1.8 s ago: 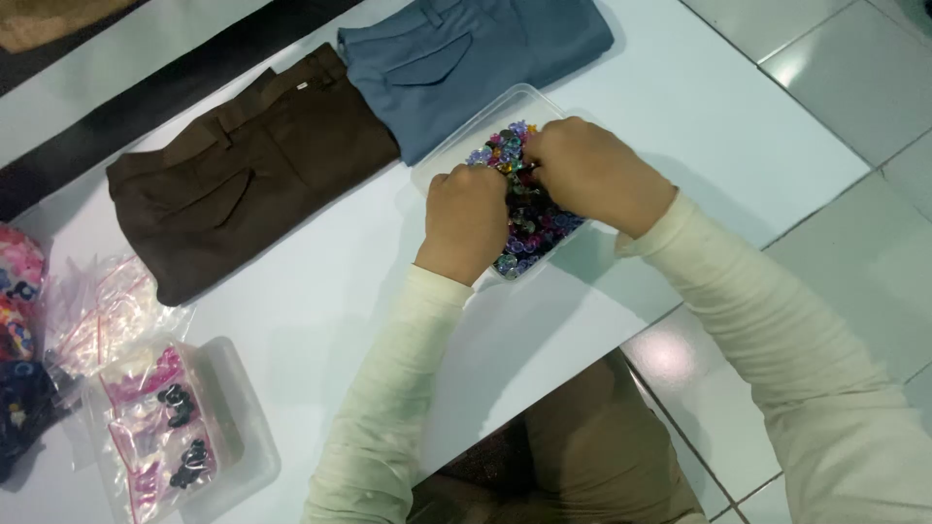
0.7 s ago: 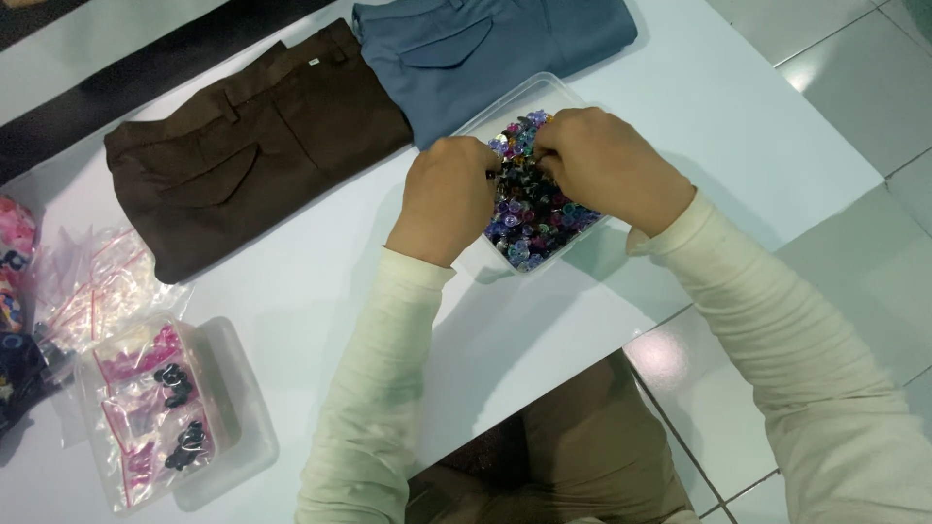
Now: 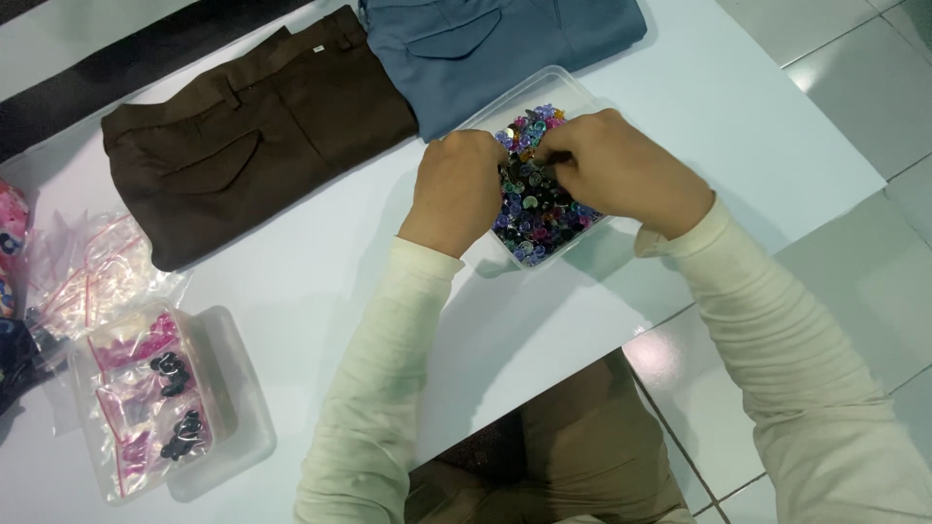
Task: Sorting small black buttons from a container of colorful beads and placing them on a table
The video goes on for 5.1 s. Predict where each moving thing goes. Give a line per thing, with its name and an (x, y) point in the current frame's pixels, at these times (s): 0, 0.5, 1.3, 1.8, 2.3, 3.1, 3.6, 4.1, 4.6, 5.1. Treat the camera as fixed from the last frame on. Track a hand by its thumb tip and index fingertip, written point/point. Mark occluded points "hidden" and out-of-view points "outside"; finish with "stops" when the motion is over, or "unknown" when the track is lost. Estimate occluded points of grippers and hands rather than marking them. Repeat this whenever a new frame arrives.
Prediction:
small black button: (502, 165) (508, 159) hidden hidden (451, 160) (307, 235) (299, 234) (303, 233) (297, 242) (297, 242)
left hand: (478, 181)/(496, 173) (504, 167)/(521, 153) (492, 175)/(501, 163) (472, 173)/(485, 155) (449, 170)/(460, 147) (308, 245)/(303, 224) (295, 246)/(294, 234) (300, 248)/(301, 235) (273, 251)/(275, 225) (284, 277)/(262, 248)
right hand: (560, 168)/(539, 164) (541, 176)/(528, 167) (554, 167)/(543, 154) (530, 156)/(525, 156) (510, 168)/(496, 160) (308, 231)/(300, 228) (312, 233)/(300, 225) (313, 236)/(300, 231) (318, 235)/(300, 219) (349, 280)/(332, 244)

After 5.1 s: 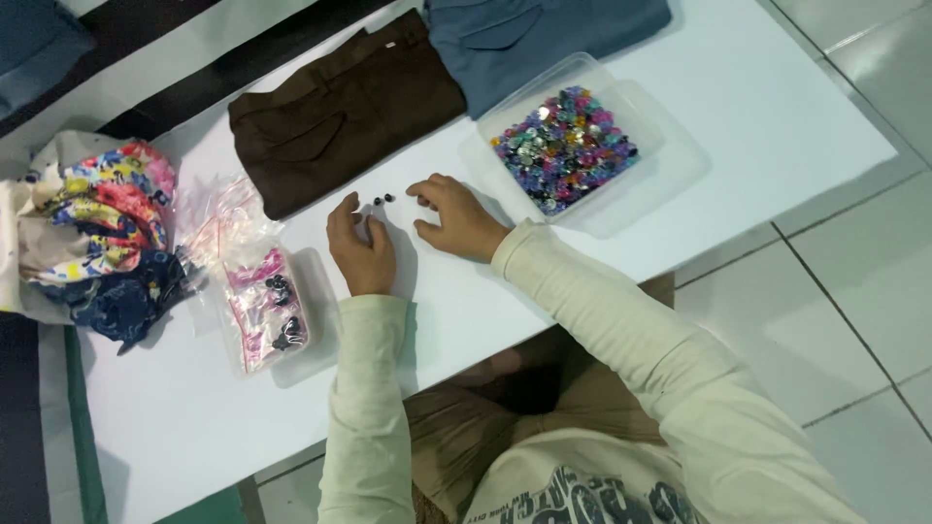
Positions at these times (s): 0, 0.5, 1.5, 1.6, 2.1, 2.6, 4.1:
left hand: (369, 220)/(355, 196) (539, 166)/(556, 151) (552, 167)/(551, 168) (552, 159)/(551, 161) (557, 171)/(565, 157) (563, 125)/(568, 111) (543, 150)/(541, 144)
right hand: (417, 224)/(406, 195) (645, 132)/(622, 118) (624, 141)/(612, 148) (597, 136)/(590, 145) (600, 120)/(590, 114) (583, 108)/(563, 75) (579, 119)/(565, 112)

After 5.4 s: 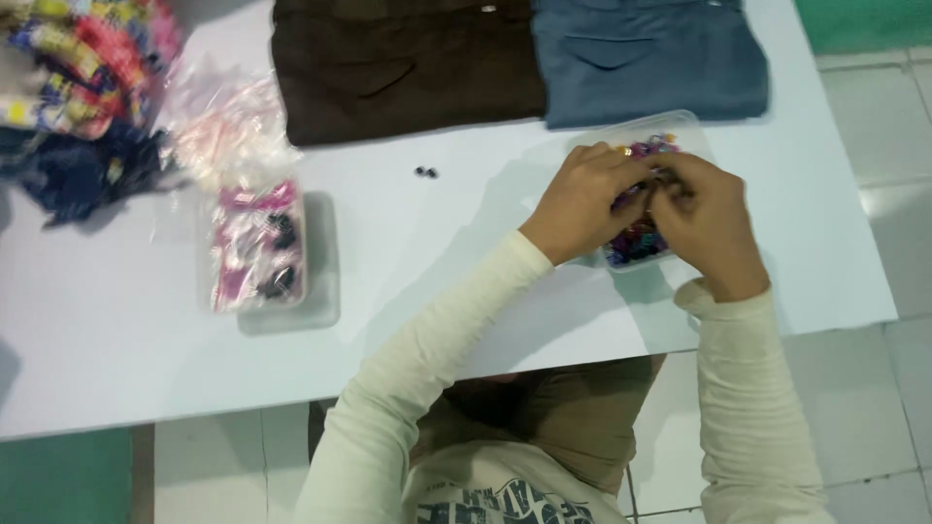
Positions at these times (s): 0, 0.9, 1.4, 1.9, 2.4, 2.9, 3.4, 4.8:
left hand: (643, 195)/(650, 179) (414, 194)/(410, 186) (416, 192)/(411, 183) (400, 187)/(405, 166) (408, 182)/(411, 166) (395, 206)/(378, 172) (471, 306)/(448, 264) (611, 165)/(637, 161)
right hand: (662, 192)/(638, 165) (421, 189)/(419, 183) (426, 185)/(425, 174) (441, 181)/(431, 164) (446, 181)/(432, 161) (458, 194)/(454, 167) (502, 308)/(493, 281) (642, 293)/(642, 268)

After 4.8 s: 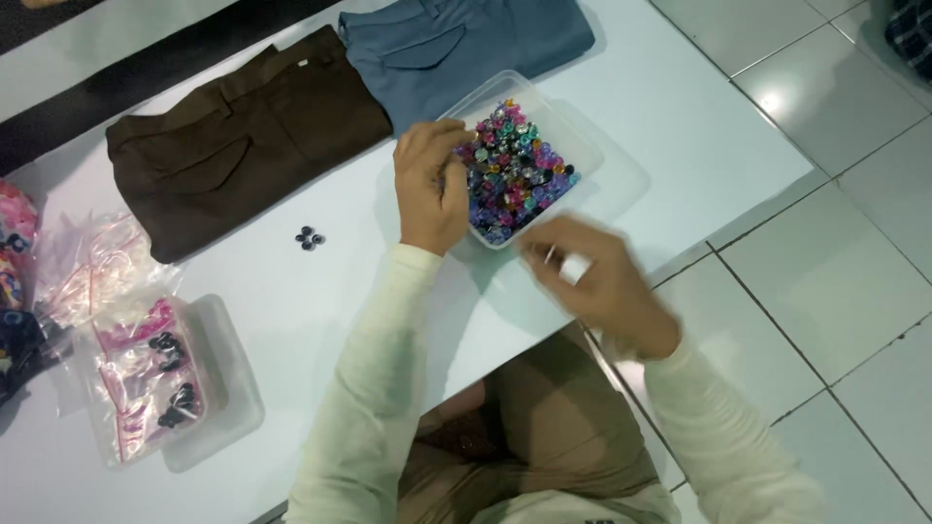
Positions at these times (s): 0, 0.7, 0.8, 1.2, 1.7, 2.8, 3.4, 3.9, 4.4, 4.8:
left hand: (451, 154)/(475, 139) (415, 163)/(413, 119) (417, 163)/(414, 119) (419, 161)/(420, 124) (478, 166)/(476, 142) (459, 175)/(463, 175) (459, 172)/(461, 171) (457, 172)/(458, 171) (535, 204)/(530, 188) (465, 165)/(466, 166)
right hand: (524, 261)/(513, 237) (523, 150)/(513, 140) (549, 152)/(549, 152) (511, 166)/(513, 159) (477, 155)/(465, 123) (519, 155)/(516, 147) (517, 149)/(513, 143) (474, 192)/(473, 168) (561, 130)/(547, 129) (505, 182)/(488, 193)

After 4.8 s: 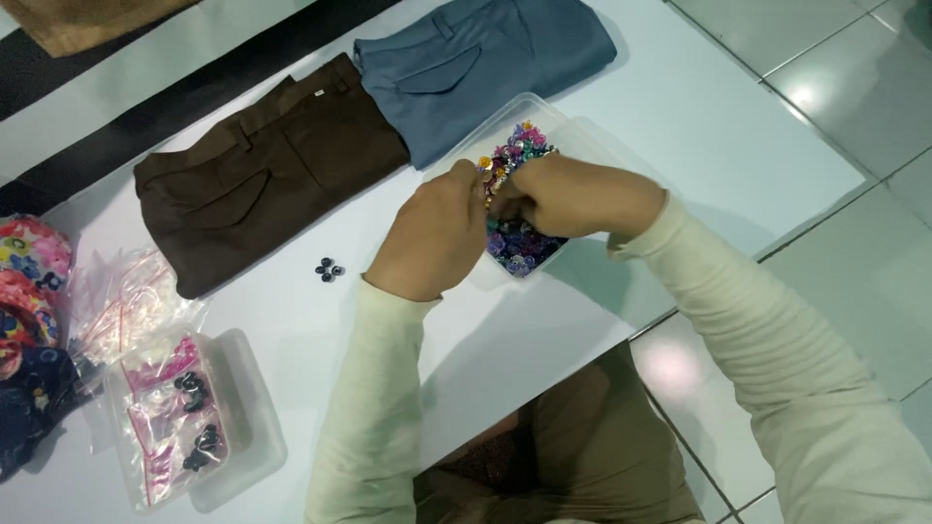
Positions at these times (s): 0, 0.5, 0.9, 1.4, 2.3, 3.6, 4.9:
small black button: hidden hidden hidden hidden hidden (353, 315) (346, 287)
left hand: (474, 198)/(475, 196) (515, 236)/(511, 240) (500, 234)/(504, 234) (483, 227)/(487, 225) (489, 228)/(494, 229) (323, 323)/(321, 316) (496, 229)/(495, 224)
right hand: (517, 212)/(500, 223) (567, 178)/(535, 193) (547, 174)/(529, 173) (546, 178)/(543, 179) (527, 201)/(528, 198) (356, 316)/(347, 309) (338, 264)/(335, 259)

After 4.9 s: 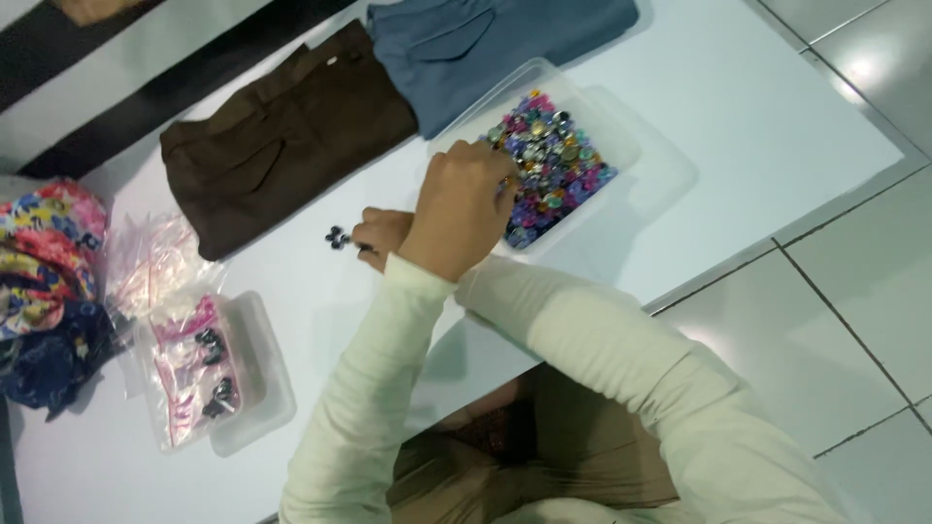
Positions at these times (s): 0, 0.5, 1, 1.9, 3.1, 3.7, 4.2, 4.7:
small black button: hidden (538, 139) (351, 207) (341, 238) (333, 242) stops
small black button: (363, 247) hidden hidden (348, 235) stops
left hand: (510, 188)/(510, 183) (542, 144)/(535, 141) (359, 211)/(356, 199) (321, 252)/(320, 238) (317, 282)/(294, 261) (417, 264)/(424, 249) (495, 155)/(494, 153) (482, 153)/(502, 149)
right hand: (354, 224)/(352, 219) (374, 229)/(381, 227) (362, 254)/(371, 263) (330, 242)/(315, 236) (371, 256)/(363, 244) (477, 247)/(467, 238) (510, 154)/(530, 185) (553, 63)/(516, 78)

